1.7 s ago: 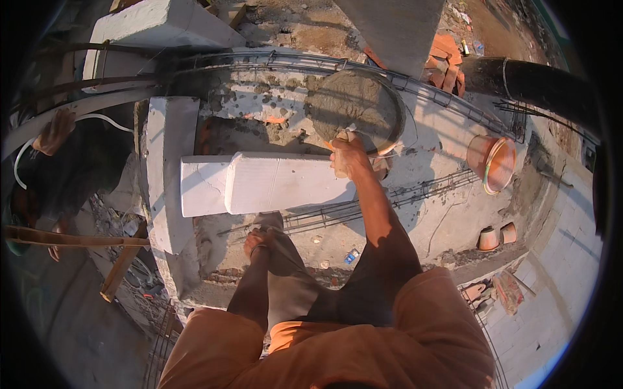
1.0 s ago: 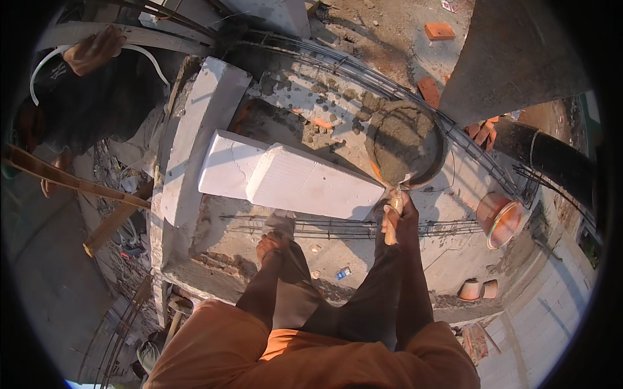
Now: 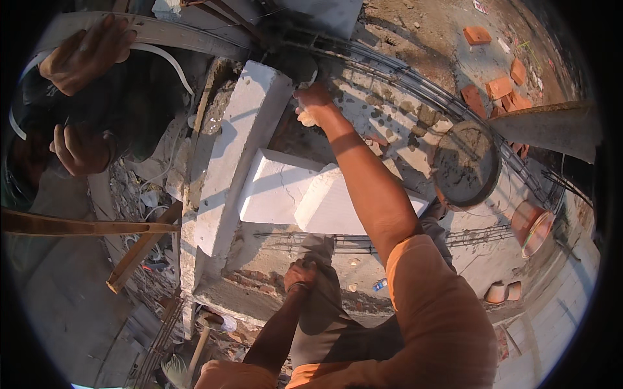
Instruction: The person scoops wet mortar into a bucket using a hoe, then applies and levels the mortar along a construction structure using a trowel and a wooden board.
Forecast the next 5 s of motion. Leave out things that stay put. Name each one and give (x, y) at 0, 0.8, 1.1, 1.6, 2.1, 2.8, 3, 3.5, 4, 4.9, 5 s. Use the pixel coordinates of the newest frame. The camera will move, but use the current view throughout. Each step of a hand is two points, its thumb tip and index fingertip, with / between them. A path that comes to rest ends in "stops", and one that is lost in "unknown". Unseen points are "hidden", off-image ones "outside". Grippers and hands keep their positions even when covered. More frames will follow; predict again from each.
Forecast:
metal trowel with wooden handle: (308, 84) (324, 62) (322, 70) (323, 63) (324, 84) (327, 67) (327, 72) (349, 89) (471, 202) (468, 193) (468, 195)
left hand: (322, 258)/(310, 257) (323, 263)/(312, 261) (321, 264)/(309, 262) (320, 266)/(309, 264) (321, 267)/(309, 263) (323, 266)/(311, 265) (325, 267)/(314, 265) (331, 265)/(318, 264) (340, 255)/(322, 253) stops
right hand: (308, 86)/(314, 91) (317, 92)/(325, 79) (318, 104)/(326, 88) (315, 95)/(323, 83) (318, 102)/(324, 91) (342, 88)/(340, 83) (346, 95)/(347, 95) (364, 132)/(364, 126) (466, 222)/(465, 218) (465, 211)/(457, 210) (465, 214)/(458, 213)

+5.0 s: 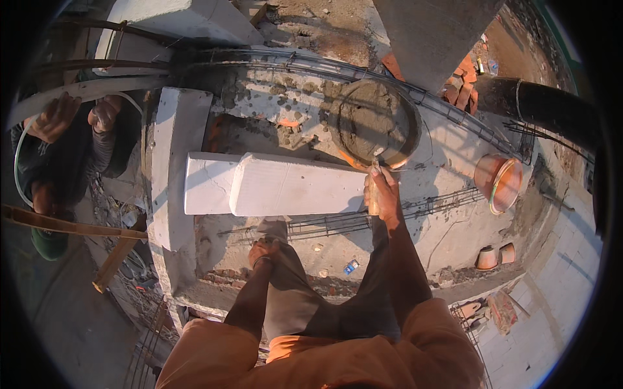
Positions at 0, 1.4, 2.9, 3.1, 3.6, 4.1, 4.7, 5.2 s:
metal trowel with wooden handle: (376, 155) (224, 50) (313, 143) (379, 172) (410, 166) (372, 146) (386, 160) (262, 119)
right hand: (376, 173)/(371, 174) (231, 45)/(230, 39) (310, 172)/(315, 156) (382, 212)/(385, 199) (410, 192)/(419, 183) (362, 159)/(362, 160) (386, 187)/(385, 180) (275, 132)/(280, 132)

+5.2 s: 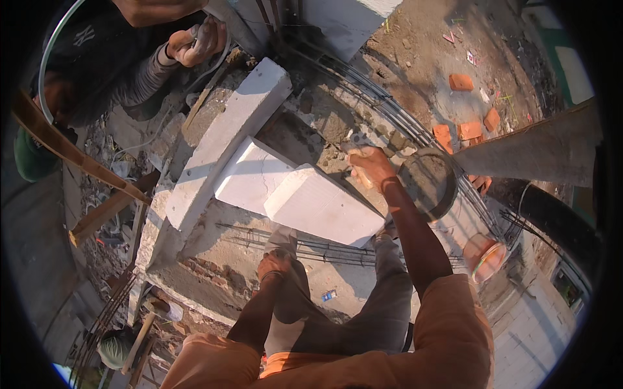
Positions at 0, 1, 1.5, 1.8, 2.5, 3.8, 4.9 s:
metal trowel with wooden handle: (340, 139) (439, 217) (422, 201) (422, 203) (417, 208) (312, 86) (316, 91)
right hand: (349, 157)/(349, 158) (436, 239)/(439, 236) (418, 212)/(419, 217) (420, 214)/(414, 213) (417, 233)/(414, 225) (303, 105)/(307, 109) (328, 110)/(327, 109)

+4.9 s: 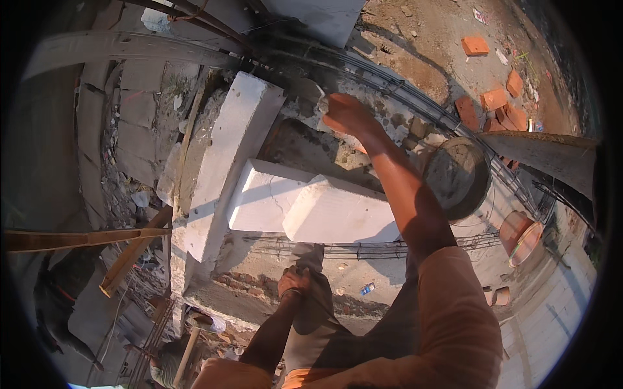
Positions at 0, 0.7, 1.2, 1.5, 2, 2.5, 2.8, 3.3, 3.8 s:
metal trowel with wooden handle: (315, 92) (359, 116) (462, 206) (485, 194) (466, 216) (439, 192) (434, 199) (456, 209) (365, 62)
left hand: (308, 269)/(296, 268) (309, 265)/(297, 265) (318, 251)/(308, 250) (319, 268)/(305, 265) (320, 267)/(307, 265) (326, 264)/(310, 261) stops
right hand: (333, 114)/(332, 111) (369, 160)/(375, 141) (455, 224)/(457, 218) (484, 219)/(488, 210) (464, 242)/(471, 229) (427, 200)/(425, 203) (433, 201)/(424, 202) (454, 229)/(449, 224) (395, 60)/(385, 71)

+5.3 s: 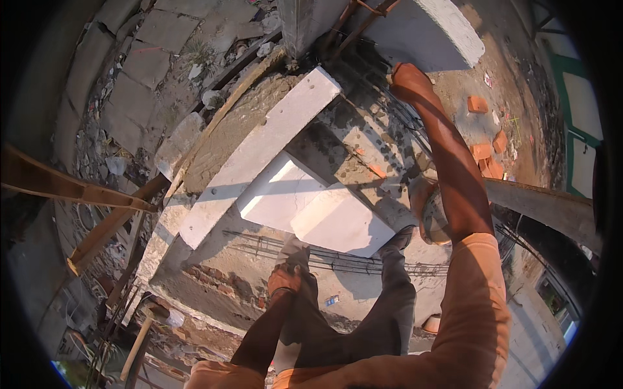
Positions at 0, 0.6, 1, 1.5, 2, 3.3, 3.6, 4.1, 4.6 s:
metal trowel with wooden handle: (386, 74) (375, 53) (412, 119) (344, 128) (360, 131) (413, 194) (390, 164) (368, 152) (369, 141)
left hand: (299, 269)/(287, 267) (300, 269)/(286, 266) (301, 269)/(287, 266) (305, 275)/(290, 272) (303, 269)/(290, 266) (295, 264)/(282, 261) (289, 265)/(277, 262) (311, 272)/(299, 270) (309, 270)/(295, 267)
right hand: (399, 83)/(400, 77) (381, 66)/(386, 63) (408, 165)/(417, 150) (339, 154)/(349, 147) (322, 131)/(329, 132) (393, 182)/(391, 184) (365, 172)/(367, 174) (379, 174)/(385, 162) (350, 140)/(347, 144)

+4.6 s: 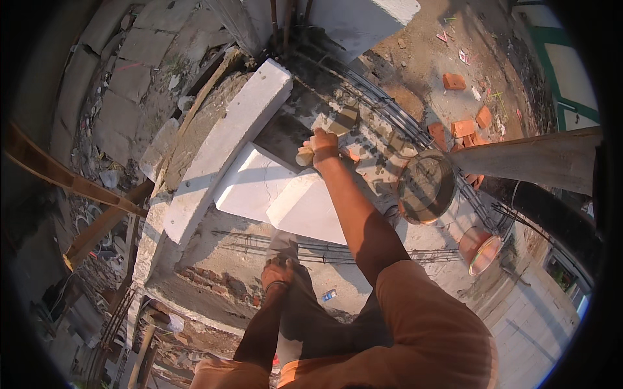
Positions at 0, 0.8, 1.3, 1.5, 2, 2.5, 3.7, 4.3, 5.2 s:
metal trowel with wooden handle: (332, 125) (339, 102) (322, 106) (323, 100) (315, 113) (325, 104) (392, 186) (412, 200) (438, 220)
left hand: (290, 262)/(277, 260) (283, 259)/(273, 260) (283, 263)/(273, 264) (286, 264)/(275, 265) (287, 265)/(275, 266) (292, 263)/(280, 261) (297, 255)/(284, 254) (294, 263)/(280, 238) (251, 346)/(240, 344)
right hand: (313, 127)/(311, 132) (338, 118)/(343, 109) (319, 122)/(321, 116) (317, 118)/(321, 115) (317, 126)/(317, 118) (322, 117)/(326, 110) (381, 204)/(383, 202) (437, 283)/(436, 282) (441, 233)/(437, 225)

